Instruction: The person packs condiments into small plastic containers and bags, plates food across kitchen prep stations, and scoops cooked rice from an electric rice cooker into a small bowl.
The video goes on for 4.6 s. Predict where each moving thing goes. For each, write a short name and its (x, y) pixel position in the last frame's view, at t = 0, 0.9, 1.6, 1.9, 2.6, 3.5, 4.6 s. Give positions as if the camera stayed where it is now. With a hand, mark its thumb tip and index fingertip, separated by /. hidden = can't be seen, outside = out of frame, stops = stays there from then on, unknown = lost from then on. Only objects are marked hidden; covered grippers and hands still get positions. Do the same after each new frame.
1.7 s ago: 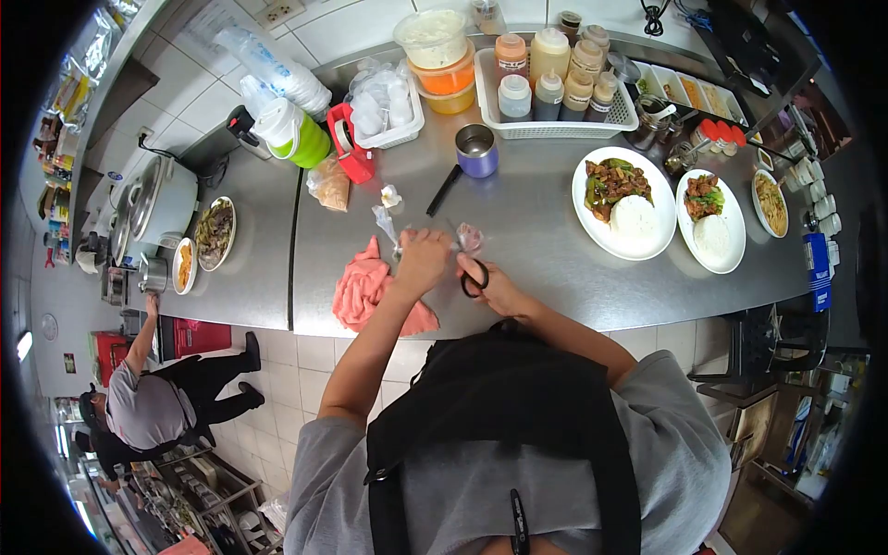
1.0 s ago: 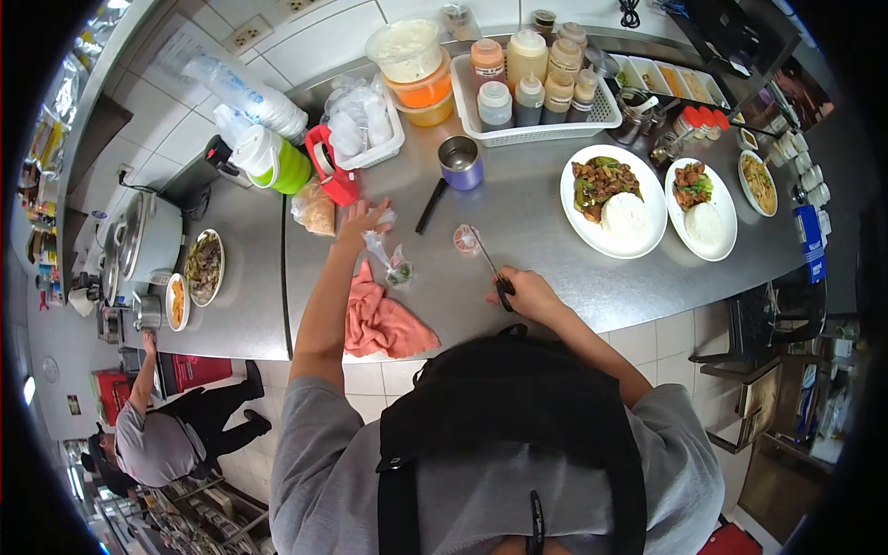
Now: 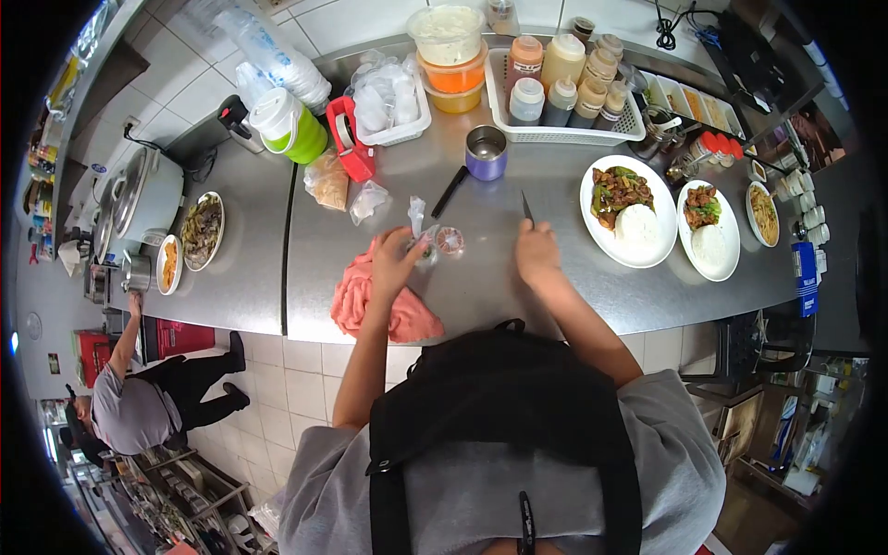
black-handled scissors: (529, 216) (467, 249) (463, 244) (509, 225) hidden hidden hidden
crumpled clear plastic scraps: (369, 204) (369, 204) (369, 204) (372, 194) (336, 285) outside outside
bagged cup of green condiment: (420, 250) (426, 241) (436, 228) stops
left hand: (423, 241)/(407, 228) (431, 216)/(425, 206) (439, 207)/(438, 202) (369, 176)/(370, 162) (335, 295)/(322, 280) outside outside
right hand: (520, 245)/(523, 228) (466, 263)/(479, 233) (468, 250)/(467, 233) (514, 244)/(518, 214) (497, 280)/(487, 246) outside outside

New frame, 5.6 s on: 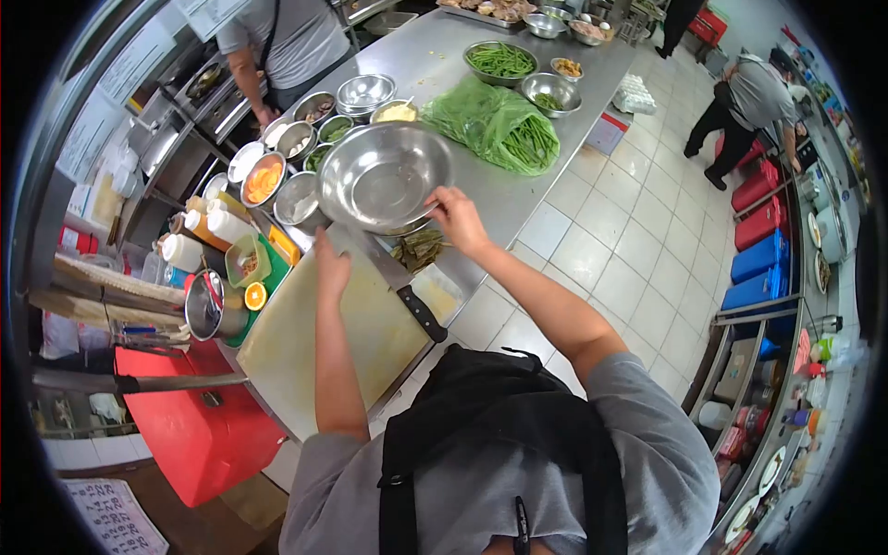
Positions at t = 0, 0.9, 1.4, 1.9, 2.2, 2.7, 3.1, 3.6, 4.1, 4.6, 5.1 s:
large steel mixing bowl: (386, 176) (573, 343) stops
left hand: (352, 246)/(325, 220) (663, 369)/(673, 357) (645, 361)/(641, 351) (768, 402)/(765, 401) (775, 459)/(769, 457) (777, 456)/(772, 457) (769, 455)/(770, 450) (772, 478)/(782, 466) (696, 479)/(701, 473) (622, 510)/(625, 502) (658, 482)/(660, 478)
right hand: (431, 207)/(433, 198) (644, 483)/(647, 478) (654, 477)/(653, 476) (713, 493)/(712, 493) (724, 535)/(722, 532) (726, 536)/(723, 536) outside/(710, 553) outside (702, 549)/(701, 545) (721, 518)/(723, 513) (717, 526)/(719, 521)

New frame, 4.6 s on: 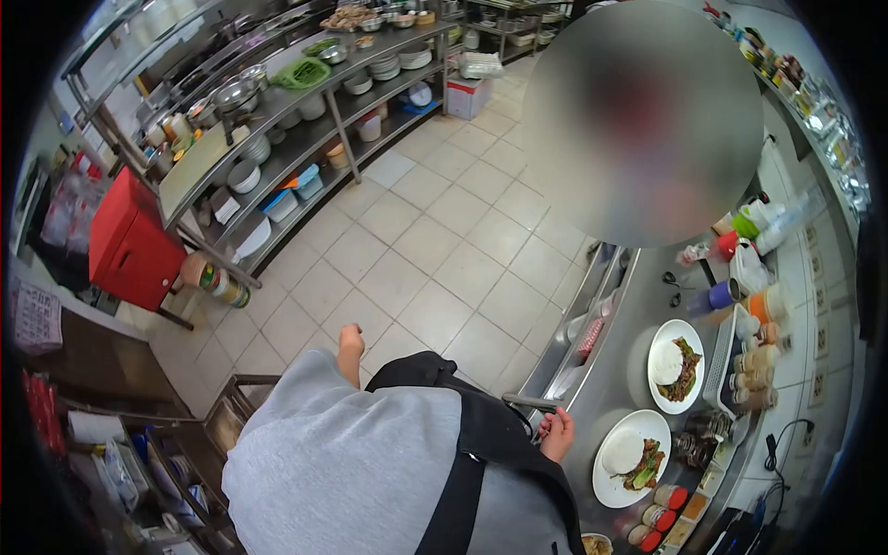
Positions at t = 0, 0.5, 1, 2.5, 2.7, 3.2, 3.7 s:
left hand: (353, 333)/(360, 326) (409, 314)/(411, 309) (489, 316)/(487, 313) (458, 337)/(454, 339) (451, 342)/(449, 342) (597, 362)/(595, 365) (625, 428)/(620, 429)
right hand: (554, 413)/(558, 405) (557, 433)/(562, 426) (551, 481)/(556, 476) (523, 419)/(523, 410) (525, 427)/(523, 420) (551, 535)/(551, 526) outside/(549, 552)

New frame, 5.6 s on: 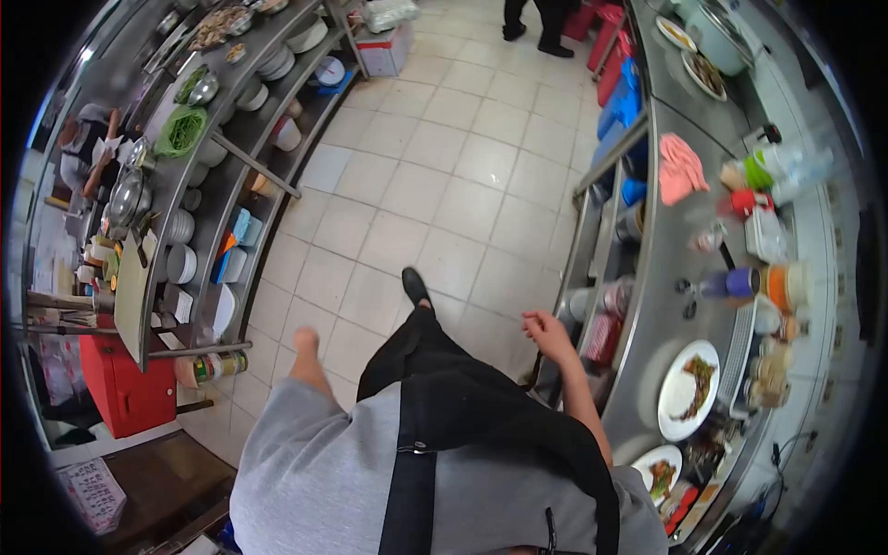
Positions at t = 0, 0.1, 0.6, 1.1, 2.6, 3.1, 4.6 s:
plain white deep plate: hidden hidden hidden (311, 27) (351, 1) outside (266, 23)
small steel bowl of fried food: (237, 54) (237, 54) (237, 54) (237, 54) (237, 54) (237, 54) (264, 28)
left hand: (317, 326)/(314, 326) (304, 350)/(301, 355) (311, 200)/(314, 197) (278, 165)/(279, 165) (293, 46)/(294, 47) (231, 37)/(231, 38) (248, 33)/(249, 35)
right hand: (528, 317)/(523, 313) (517, 267)/(512, 264) (456, 223)/(457, 228) (376, 61)/(381, 62) outside outside (268, 14)/(269, 16)

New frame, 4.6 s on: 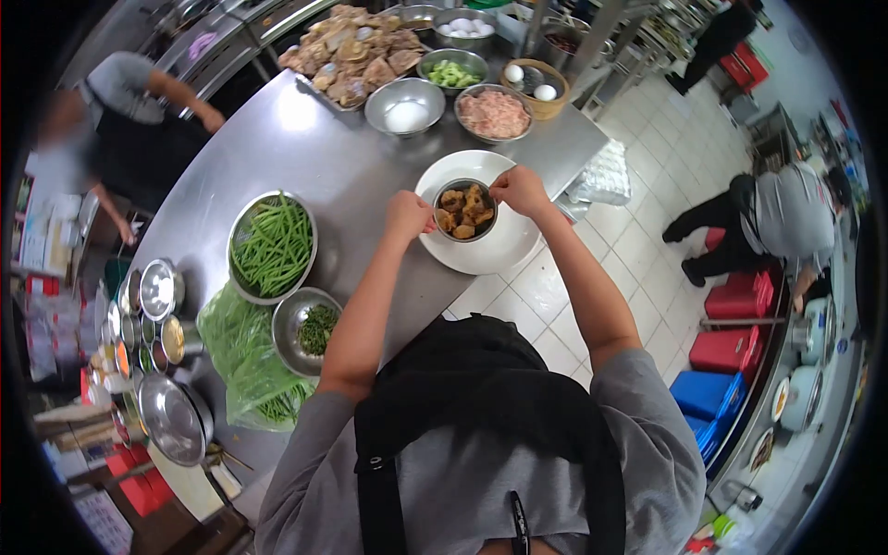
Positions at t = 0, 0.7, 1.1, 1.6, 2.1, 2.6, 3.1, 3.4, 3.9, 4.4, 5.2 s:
plain white deep plate: (479, 212) (508, 249) (640, 416) (701, 482) (723, 487) (742, 483) (763, 469) stops
small steel bowl of fried food: (465, 210) (482, 222) (636, 401) (699, 483) (718, 492) (735, 489) stops
white plastic rice paddle: hidden hidden hidden hidden (811, 346) (811, 346) (812, 344) (800, 340) (825, 357) (828, 394) (842, 345)
small empty steel bowl: hidden hidden hidden hidden hidden (822, 357) (823, 343) (816, 335) (820, 336) (821, 342) (816, 346)
steel rice cooker lid with white handle: (813, 399) (813, 399) (813, 399) (813, 399) (813, 399) (813, 399) (813, 399) (813, 399) (813, 399) (814, 398) (830, 351)
left hand: (428, 204)/(429, 213) (452, 249)/(451, 239) (618, 396)/(616, 390) (675, 434)/(673, 428) (759, 398)/(755, 398) (787, 369)/(784, 370) (814, 332)/(817, 334) (805, 325)/(810, 338) (814, 330)/(817, 331) (818, 334)/(818, 333) (810, 345)/(811, 340)
right hand: (490, 189)/(488, 189) (552, 279)/(555, 271) (648, 456)/(647, 451) (687, 511)/(687, 507) (711, 503)/(709, 502) (745, 495)/(741, 503) (815, 355)/(814, 354) (809, 344)/(808, 344) (827, 368)/(827, 369) (827, 397)/(827, 399) (838, 354)/(840, 356)

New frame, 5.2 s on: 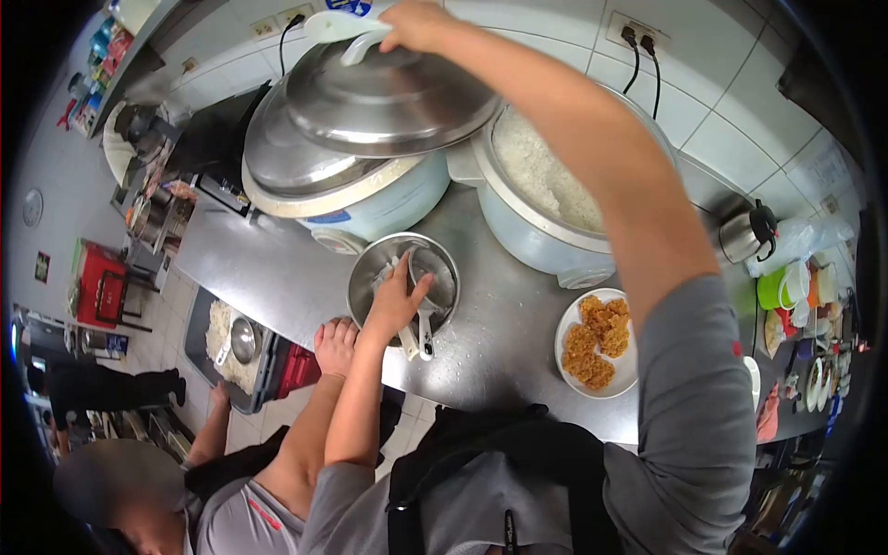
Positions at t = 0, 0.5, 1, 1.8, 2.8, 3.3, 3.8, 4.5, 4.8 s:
white plastic rice paddle: (347, 26) (385, 53) (440, 270) (428, 253) (478, 229) (503, 186) (542, 105) (580, 169) (587, 122)
small empty steel bowl: (429, 277) (411, 273) (401, 271) (407, 273) (419, 277) (411, 272) (388, 249) (398, 254) (391, 254)
left hand: (427, 275)/(403, 248) (387, 272)/(390, 260) (398, 285)/(366, 253) (386, 278)/(377, 258) (398, 278)/(394, 265) (389, 288)/(378, 270) (365, 277)/(348, 269) (327, 278)/(352, 236) (326, 282)/(343, 250)
right hand: (387, 45)/(390, 30) (422, 61)/(429, 56) (463, 262)/(464, 265) (460, 260)/(460, 261) (518, 254)/(511, 237) (572, 198)/(558, 185) (569, 104)/(542, 103) (603, 181)/(578, 176) (608, 117)/(590, 116)

